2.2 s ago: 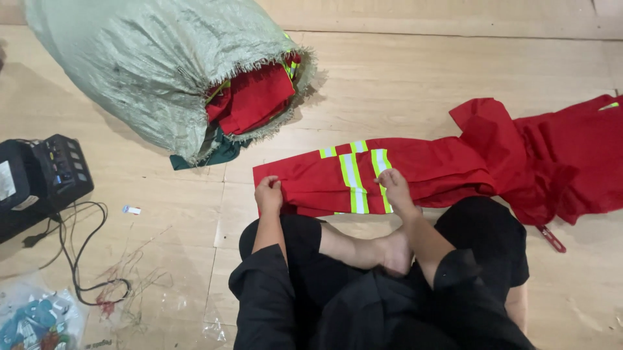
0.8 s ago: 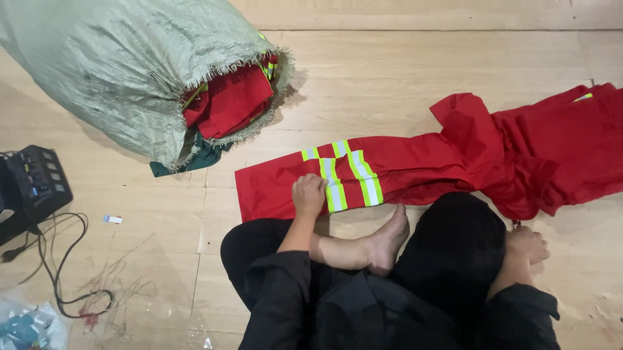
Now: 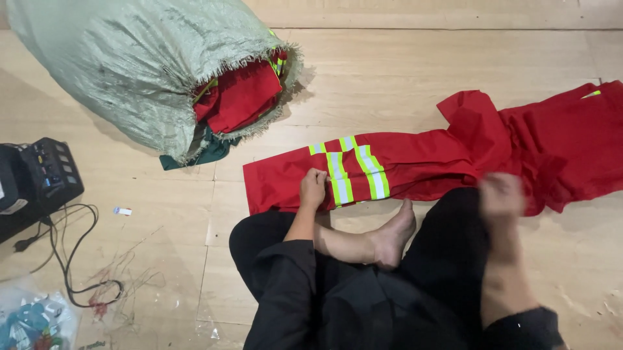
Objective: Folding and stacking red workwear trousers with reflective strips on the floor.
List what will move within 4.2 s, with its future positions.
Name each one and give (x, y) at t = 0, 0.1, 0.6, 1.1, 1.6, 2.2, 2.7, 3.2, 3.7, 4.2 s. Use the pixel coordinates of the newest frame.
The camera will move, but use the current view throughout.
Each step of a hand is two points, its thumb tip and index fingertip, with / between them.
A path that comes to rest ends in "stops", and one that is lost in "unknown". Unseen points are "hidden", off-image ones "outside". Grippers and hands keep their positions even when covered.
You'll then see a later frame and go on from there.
red trousers with reflective strips: (414, 165) (413, 164) (414, 163) (413, 161) (414, 162) (415, 161) (415, 159) (415, 163) (419, 167) (369, 164)
red thread snips: (420, 200) (406, 198) (339, 186) (338, 186) (347, 180) (394, 171) (424, 158) (459, 155) (533, 240) hidden
left hand: (323, 172)/(324, 177) (324, 172)/(325, 176) (325, 175)/(327, 179) (325, 174)/(328, 178) (299, 171)/(304, 172) (278, 172)/(272, 171) (290, 172)/(284, 170) (295, 173)/(291, 171) (323, 183)/(327, 182) (286, 167)/(273, 156)
right hand: (485, 187)/(493, 178) (427, 187)/(428, 173) (341, 192)/(344, 186) (341, 194)/(343, 189) (349, 184)/(350, 179) (387, 181)/(392, 181) (403, 164)/(413, 165) (439, 165)/(450, 167) (521, 241)/(521, 250) (510, 219)/(525, 221)

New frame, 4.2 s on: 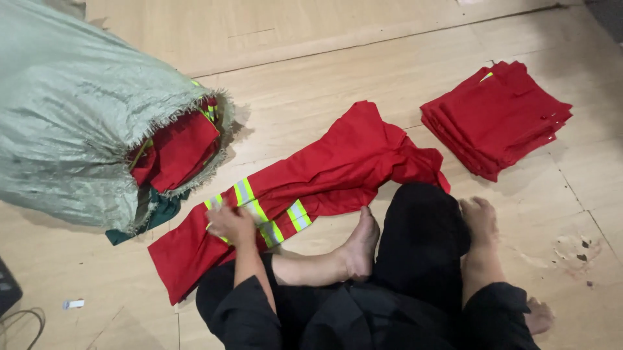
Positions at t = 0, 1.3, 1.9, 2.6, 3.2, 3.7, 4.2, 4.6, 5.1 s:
red trousers with reflective strips: (316, 185) (237, 226) (235, 228) (239, 227) (236, 233) (225, 234) (227, 226) (229, 226) (223, 229)
left hand: (241, 208)/(224, 201) (302, 201)/(295, 196) (290, 207)/(290, 203) (281, 212)/(281, 204) (311, 212)/(301, 193) (274, 216)/(251, 203) (234, 225)/(227, 220) (232, 221)/(224, 221) (239, 222)/(231, 220)
right hand: (457, 199)/(471, 196) (337, 265)/(342, 261) (305, 207)/(302, 199) (323, 186)/(320, 181) (316, 199)/(314, 198) (364, 174)/(375, 151) (324, 203)/(323, 199) (349, 181)/(351, 176) (318, 183)/(319, 170)

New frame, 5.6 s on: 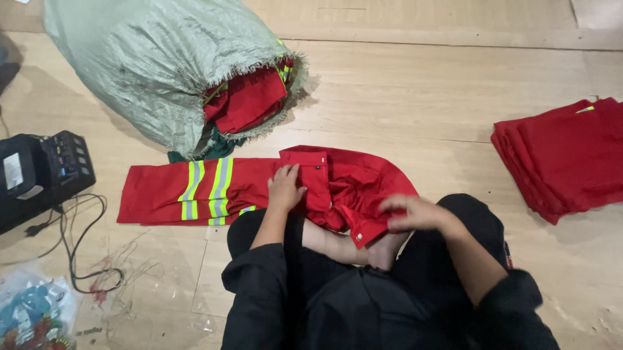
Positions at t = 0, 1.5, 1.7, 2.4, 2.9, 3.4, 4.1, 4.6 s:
red trousers with reflective strips: (268, 182) (277, 183) (278, 184) (280, 181) (283, 182) (317, 181) (322, 180) (332, 168)
left hand: (303, 189)/(299, 164) (360, 175)/(355, 160) (371, 181)/(361, 153) (319, 145)/(310, 139) (403, 232)/(398, 212) (308, 183)/(306, 171) (314, 189)/(310, 185) (270, 141)/(268, 139)
right hand: (387, 223)/(381, 205) (371, 191)/(372, 190) (373, 193)/(373, 194) (425, 181)/(423, 181) (394, 190)/(385, 178) (444, 185)/(451, 170) (456, 166)/(459, 161) (471, 108)/(481, 93)

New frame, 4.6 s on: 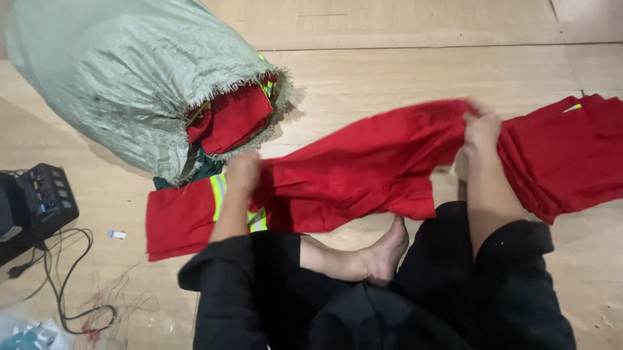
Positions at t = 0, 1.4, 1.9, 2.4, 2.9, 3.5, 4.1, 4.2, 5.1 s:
red trousers with reflective strips: (321, 183) (373, 178) (360, 178) (365, 134) (367, 185) (371, 183) (358, 173) (359, 178) (363, 185)
left hand: (255, 159)/(253, 158) (217, 211)/(207, 206) (203, 210)/(207, 211) (152, 218)/(146, 216) (188, 231)/(181, 242) (325, 227)/(322, 216) (282, 189)/(277, 188) (291, 204)/(282, 203) (312, 222)/(310, 222)

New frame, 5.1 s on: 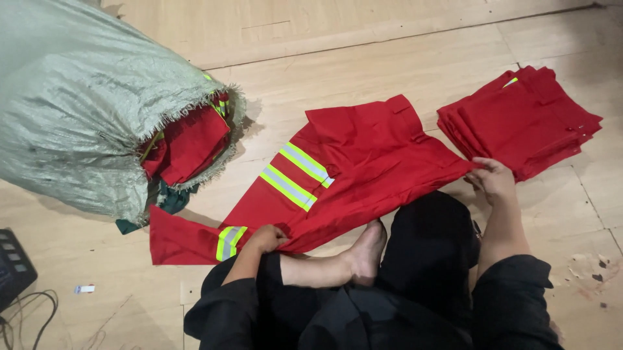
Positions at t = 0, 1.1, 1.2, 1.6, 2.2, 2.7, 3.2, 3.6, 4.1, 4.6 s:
red trousers with reflective strips: (331, 194) (326, 194) (328, 196) (326, 194) (318, 192) (307, 187) (303, 196) (297, 164) (283, 180) (288, 185)
left hand: (288, 240)/(286, 240) (281, 232)/(280, 232) (280, 231)/(279, 231) (287, 229)/(277, 220) (250, 234)/(244, 233) (221, 225)/(225, 220) (231, 234)/(231, 236) (186, 177)/(185, 182) (194, 219)/(181, 219) (330, 248)/(333, 238)
right hand: (473, 171)/(472, 161) (369, 165)/(370, 165) (373, 163)/(373, 164) (465, 155)/(464, 158) (444, 170)/(437, 166) (425, 150)/(422, 152) (422, 149)/(423, 146) (430, 106)/(423, 106) (368, 211)/(362, 215) (355, 208)/(354, 202)

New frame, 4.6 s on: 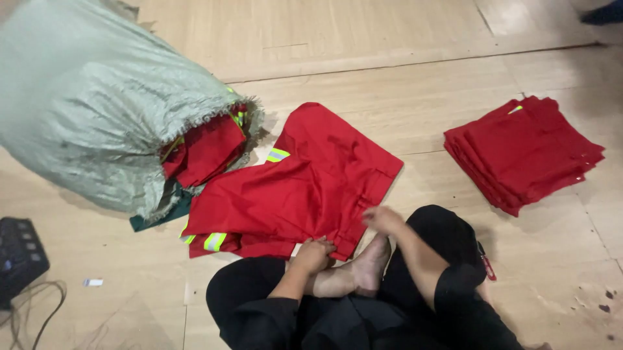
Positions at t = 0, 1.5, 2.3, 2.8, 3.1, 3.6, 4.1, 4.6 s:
red trousers with reflective strips: (297, 192) (275, 206) (313, 205) (366, 207) (370, 209) (346, 213) (389, 219) (411, 208)
left hand: (334, 257)/(338, 248) (343, 215)/(348, 213) (372, 194)/(366, 184) (369, 194)/(372, 190) (377, 224)/(366, 206) (389, 237)/(378, 228) (334, 236)/(330, 213) (346, 247)/(340, 224)
right hand: (361, 219)/(360, 214) (367, 203)/(362, 210) (418, 234)/(418, 217) (499, 180)/(496, 178) (498, 173)/(495, 171) (387, 235)/(391, 213) (455, 189)/(473, 186) (492, 181)/(523, 183)

